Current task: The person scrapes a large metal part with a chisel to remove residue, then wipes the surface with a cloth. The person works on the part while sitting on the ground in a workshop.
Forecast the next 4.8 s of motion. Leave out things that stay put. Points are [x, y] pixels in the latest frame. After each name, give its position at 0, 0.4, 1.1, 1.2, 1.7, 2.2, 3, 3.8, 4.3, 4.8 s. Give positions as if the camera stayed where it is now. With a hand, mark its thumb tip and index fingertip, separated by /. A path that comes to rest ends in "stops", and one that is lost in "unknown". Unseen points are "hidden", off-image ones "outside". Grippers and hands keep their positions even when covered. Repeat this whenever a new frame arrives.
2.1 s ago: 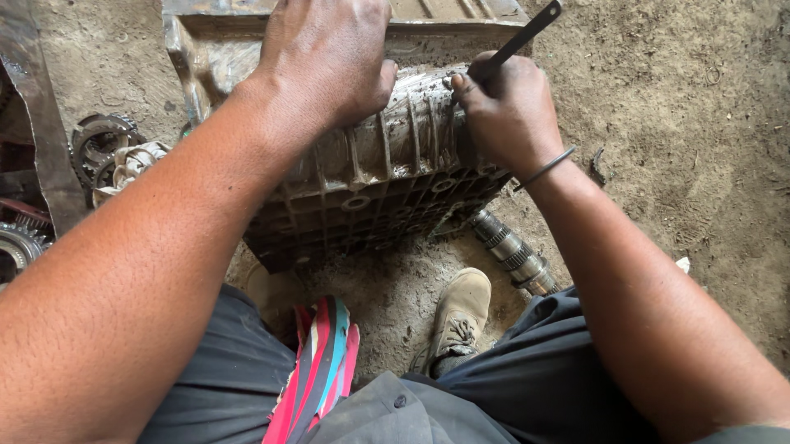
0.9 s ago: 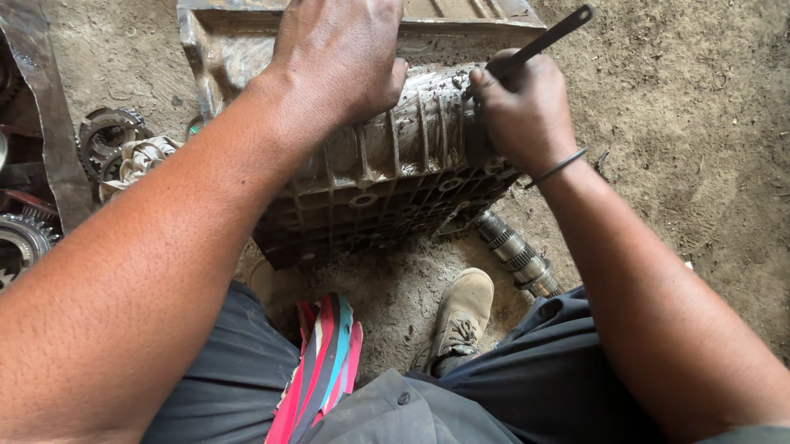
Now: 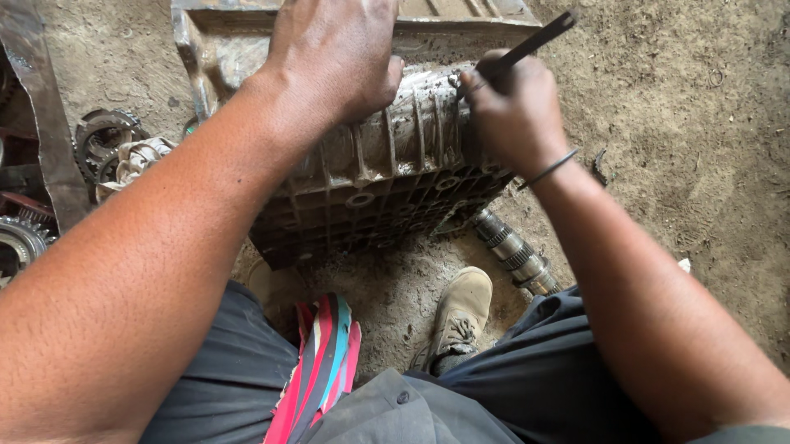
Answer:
flat dark metal scraper blade: [516, 54] [521, 52] [534, 46] [513, 57] [516, 55] [519, 54] [524, 50] [515, 79] stops
left hand: [386, 56]/[374, 7] [387, 57]/[369, 7] [390, 56]/[371, 7] [392, 59]/[377, 5] [386, 56]/[370, 5] [390, 56]/[375, 5] [379, 57]/[363, 21] [385, 52]/[357, 42] [375, 46]/[360, 17] [372, 47]/[361, 9]
right hand: [470, 73]/[476, 87] [472, 71]/[474, 85] [482, 66]/[481, 83] [472, 70]/[473, 86] [468, 72]/[475, 94] [465, 72]/[472, 85] [471, 76]/[477, 80] [471, 93]/[472, 103] [475, 101]/[478, 118] [473, 88]/[474, 91]

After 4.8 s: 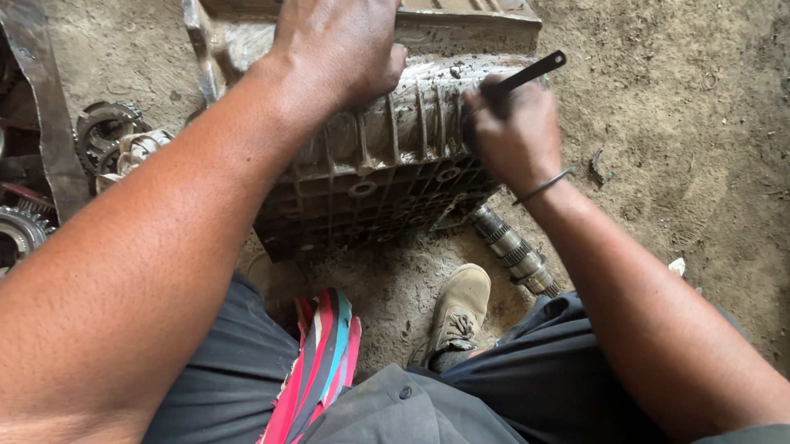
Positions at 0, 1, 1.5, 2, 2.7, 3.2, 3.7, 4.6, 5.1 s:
flat dark metal scraper blade: [513, 81] [525, 75] [529, 70] [530, 69] [518, 68] [520, 63] [528, 82] [550, 84] [532, 84]
left hand: [377, 47]/[367, 10] [383, 54]/[356, 41] [390, 49]/[369, 19] [390, 48]/[364, 33] [389, 48]/[364, 33] [388, 49]/[362, 34] [392, 48]/[366, 27] [391, 49]/[369, 23] [395, 46]/[363, 43]
right hand: [475, 88]/[475, 91] [483, 89]/[484, 111] [478, 86]/[478, 104] [483, 90]/[478, 110] [474, 91]/[474, 113] [472, 83]/[471, 101] [480, 99]/[483, 110] [487, 102]/[486, 119] [496, 91]/[503, 98]

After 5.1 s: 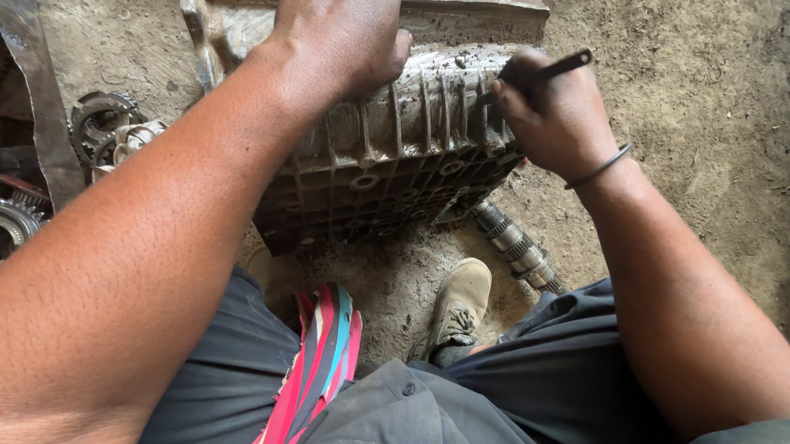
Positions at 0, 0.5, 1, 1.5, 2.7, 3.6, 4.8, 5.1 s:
flat dark metal scraper blade: [536, 78] [530, 83] [530, 96] [527, 103] [507, 112] [511, 93] [584, 63] [595, 57]
left hand: [396, 38]/[364, 34] [393, 36]/[366, 32] [388, 39]/[364, 27] [394, 36]/[368, 25] [389, 34]/[364, 30] [392, 40]/[362, 35] [489, 121]/[489, 123] [463, 116]/[461, 115]
right hand: [500, 85]/[506, 92] [495, 82]/[494, 81] [492, 109]/[486, 106] [491, 107]/[493, 113] [485, 119]/[478, 114] [478, 122]/[471, 129] [533, 94]/[519, 98] [544, 82]/[537, 86]

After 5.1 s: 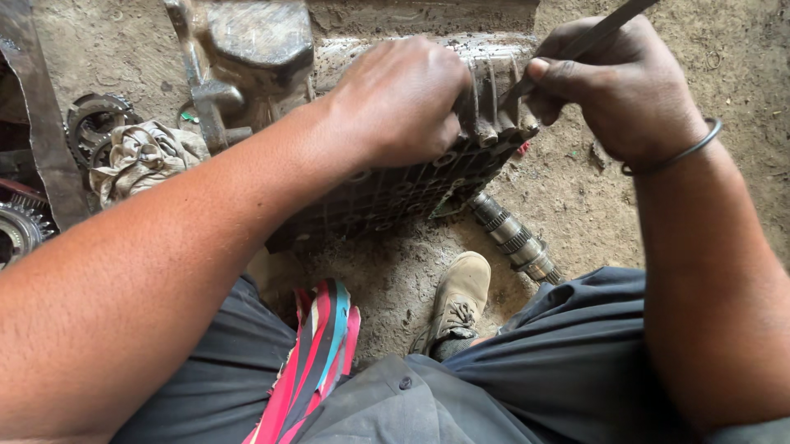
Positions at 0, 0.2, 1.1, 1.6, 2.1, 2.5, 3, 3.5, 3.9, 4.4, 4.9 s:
flat dark metal scraper blade: [580, 44] [526, 79] [489, 74] [494, 71] [503, 64] [494, 93] [513, 84] [517, 57] [519, 58] [509, 64] [508, 61]
left hand: [449, 110]/[448, 109] [449, 87]/[453, 67] [400, 59]/[373, 9] [403, 61]/outside [402, 55]/[373, 6] [401, 54]/[376, 8] [400, 55]/[372, 15] [401, 60]/[373, 14] [399, 60]/[369, 16] [399, 58]/[376, 11] [405, 61]/[377, 14]
right hand: [529, 72]/[523, 77] [488, 108]/[486, 106] [463, 106]/[458, 105] [465, 94]/[463, 89] [463, 96]/[465, 106] [467, 103]/[469, 106] [484, 104]/[483, 109] [487, 81]/[494, 94] [477, 86]/[476, 98] [473, 81]/[477, 80] [455, 100]/[455, 100]

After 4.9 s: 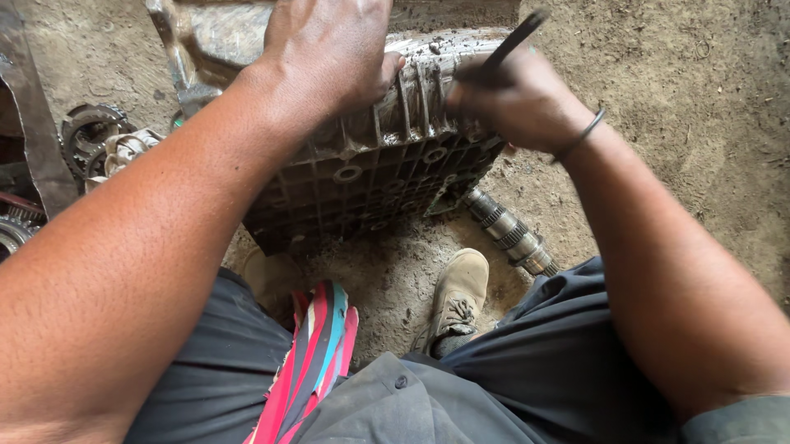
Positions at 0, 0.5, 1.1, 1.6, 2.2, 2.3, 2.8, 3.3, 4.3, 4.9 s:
flat dark metal scraper blade: [497, 58] [496, 71] [493, 61] [520, 30] [505, 46] [497, 55] [497, 71] [492, 54] [480, 50] [485, 53]
right hand: [446, 99]/[447, 99] [461, 86]/[464, 84] [450, 68]/[450, 68] [468, 45]/[466, 52] [461, 51]/[461, 54] [454, 62]/[458, 64] [460, 86]/[460, 85] [457, 66]/[453, 66] [439, 65]/[440, 60] [448, 86]/[461, 101]

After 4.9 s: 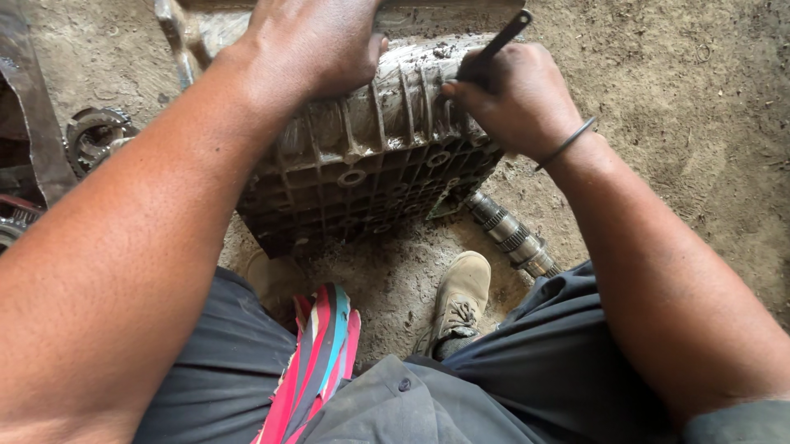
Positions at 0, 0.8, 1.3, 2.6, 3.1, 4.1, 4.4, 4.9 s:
flat dark metal scraper blade: [486, 55] [489, 56] [425, 69] [391, 192] [410, 156] [401, 123] [417, 116] [421, 108]
left hand: [363, 47]/[350, 33] [346, 17]/[329, 25] outside/[319, 4] [318, 10]/[311, 19] [327, 7]/[309, 12] [328, 2]/[306, 13] outside/[303, 5] outside
right hand: [449, 88]/[462, 103] [440, 81]/[440, 82] [400, 86]/[405, 110] [395, 137]/[395, 150] [389, 123]/[406, 137] [390, 107]/[399, 137] stops

